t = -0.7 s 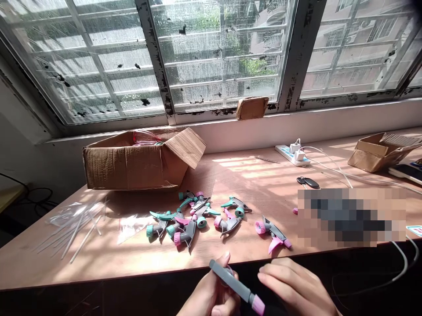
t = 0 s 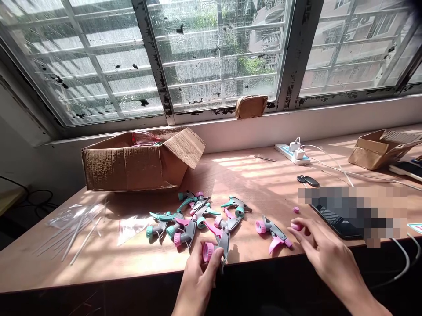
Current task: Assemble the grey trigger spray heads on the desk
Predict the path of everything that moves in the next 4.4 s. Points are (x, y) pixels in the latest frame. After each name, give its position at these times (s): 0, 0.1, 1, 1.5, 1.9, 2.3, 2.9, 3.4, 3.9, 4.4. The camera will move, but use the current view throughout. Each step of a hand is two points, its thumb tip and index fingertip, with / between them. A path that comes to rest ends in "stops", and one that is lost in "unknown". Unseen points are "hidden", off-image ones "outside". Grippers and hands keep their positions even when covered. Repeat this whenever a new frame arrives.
grey spray head with pink trigger: (274, 232) (274, 232) (271, 234) (260, 265) (251, 272) (252, 274) (251, 275) (247, 271) (248, 271) (252, 274)
pink nozzle cap: (289, 243) (289, 243) (284, 234) (276, 251) (268, 269) (267, 272) (267, 275) (263, 269) (263, 269) hidden
left hand: (220, 244)/(219, 254) (224, 247)/(219, 245) (229, 252)/(237, 242) (253, 283)/(253, 256) (242, 272)/(246, 299) (245, 278)/(244, 293) (245, 276)/(236, 299) (241, 269)/(235, 298) (241, 271)/(234, 295) (245, 277)/(238, 295)
right hand: (293, 232)/(292, 226) (298, 227)/(296, 217) (283, 233)/(275, 230) (269, 251)/(268, 257) (266, 263)/(267, 277) (262, 267)/(266, 285) (263, 269)/(271, 290) (263, 271)/(263, 279) (264, 276)/(257, 270) (265, 266)/(271, 291)

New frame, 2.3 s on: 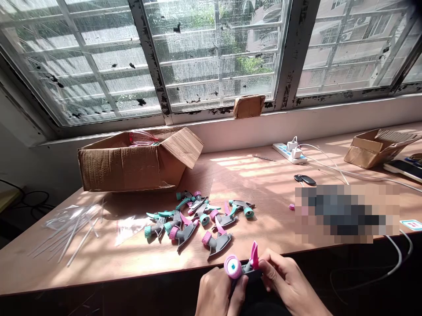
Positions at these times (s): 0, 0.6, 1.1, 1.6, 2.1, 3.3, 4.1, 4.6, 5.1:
grey spray head with pink trigger: (249, 272) (248, 273) (245, 269) (245, 269) (250, 273) (221, 240) (218, 244) stops
grey spray head with teal trigger: (243, 207) (243, 207) (243, 207) (243, 207) (243, 207) (243, 207) (248, 272) stops
pink nozzle cap: (263, 269) (263, 273) (260, 267) (260, 267) hidden (288, 213) (293, 207) stops
left hand: (242, 276)/(241, 291) (242, 274)/(233, 297) (238, 268)/(232, 296) (238, 269)/(231, 293) (242, 275)/(235, 293) (210, 235)/(221, 243) (250, 279)/(258, 271) (247, 276)/(251, 279) (248, 282)/(249, 282)
right hand: (259, 266)/(263, 283) (260, 268)/(268, 288) (260, 269)/(261, 277) (260, 274)/(254, 268) (262, 265)/(268, 289) (281, 219)/(279, 207) (263, 287)/(249, 284) (263, 261)/(270, 289) (267, 257)/(278, 293)

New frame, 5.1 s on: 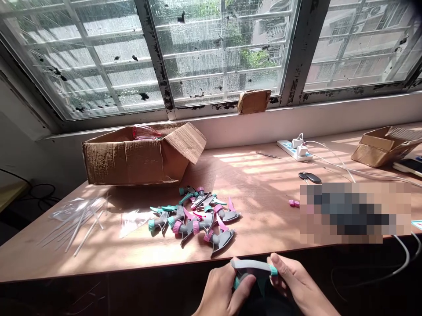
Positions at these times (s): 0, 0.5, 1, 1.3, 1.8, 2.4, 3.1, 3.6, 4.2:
grey spray head with teal trigger: (253, 268) (251, 266) (250, 266) (250, 266) (251, 263) (254, 266) (238, 232) (235, 218) (250, 222)
teal nozzle cap: (273, 270) (271, 266) (272, 268) (271, 267) (271, 264) (274, 267) (294, 221) (289, 216) (284, 210)
left hand: (251, 277)/(252, 276) (248, 272)/(250, 273) (249, 272)/(250, 275) (249, 271)/(253, 273) (247, 267)/(252, 265) (252, 271)/(255, 268) (229, 237)/(243, 243) (234, 226)/(247, 231) (243, 240)/(247, 226)
right hand: (270, 253)/(281, 288) (270, 272)/(269, 274) (267, 274)/(267, 273) (270, 269)/(272, 283) (268, 271)/(265, 273) (271, 259)/(275, 287) (294, 227)/(290, 220) (258, 196)/(254, 192) (221, 203)/(222, 204)

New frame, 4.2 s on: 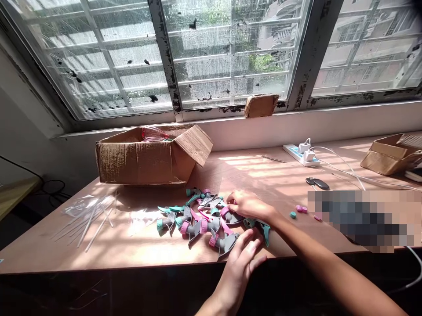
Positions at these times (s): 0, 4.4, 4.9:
grey spray head with teal trigger: (216, 204) (256, 281) (258, 278)
right hand: (228, 205)/(228, 206) (275, 274)/(263, 274) (277, 283)/(272, 277)

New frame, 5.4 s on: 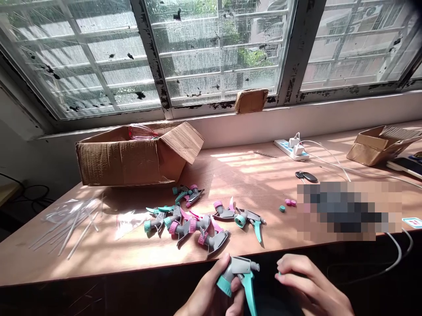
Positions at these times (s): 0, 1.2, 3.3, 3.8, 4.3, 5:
grey spray head with teal trigger: (240, 268) (233, 222) stops
grey spray head with pink trigger: (194, 195) (197, 191) (249, 292) hidden hidden (240, 280)
pink nozzle cap: hidden hidden (265, 290) hidden hidden (255, 277)
left hand: (230, 251)/(238, 289) (201, 192)/(202, 184) unknown
right hand: (288, 286)/(278, 280) (293, 219)/(284, 214) (254, 262)/(265, 294) unknown

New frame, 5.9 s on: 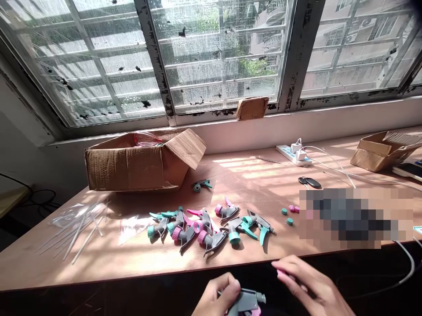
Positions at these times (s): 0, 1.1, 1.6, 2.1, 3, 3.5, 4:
grey spray head with pink trigger: (245, 301) (232, 218) stops
grey spray head with teal trigger: (202, 185) (203, 182) (275, 294) (247, 306) (244, 295) (251, 304) (254, 313)
pink nozzle cap: (280, 273) (298, 224) (298, 224) (298, 224) (298, 224) (295, 221) (297, 225)
left hand: (238, 279)/(236, 298) (209, 181)/(207, 174) (260, 304)/(272, 288) (235, 275)/(239, 307) (234, 273)/outside (243, 279)/(246, 315) (243, 291)/(244, 313)
right hand: (283, 276)/(274, 270) (311, 238)/(307, 214) unknown

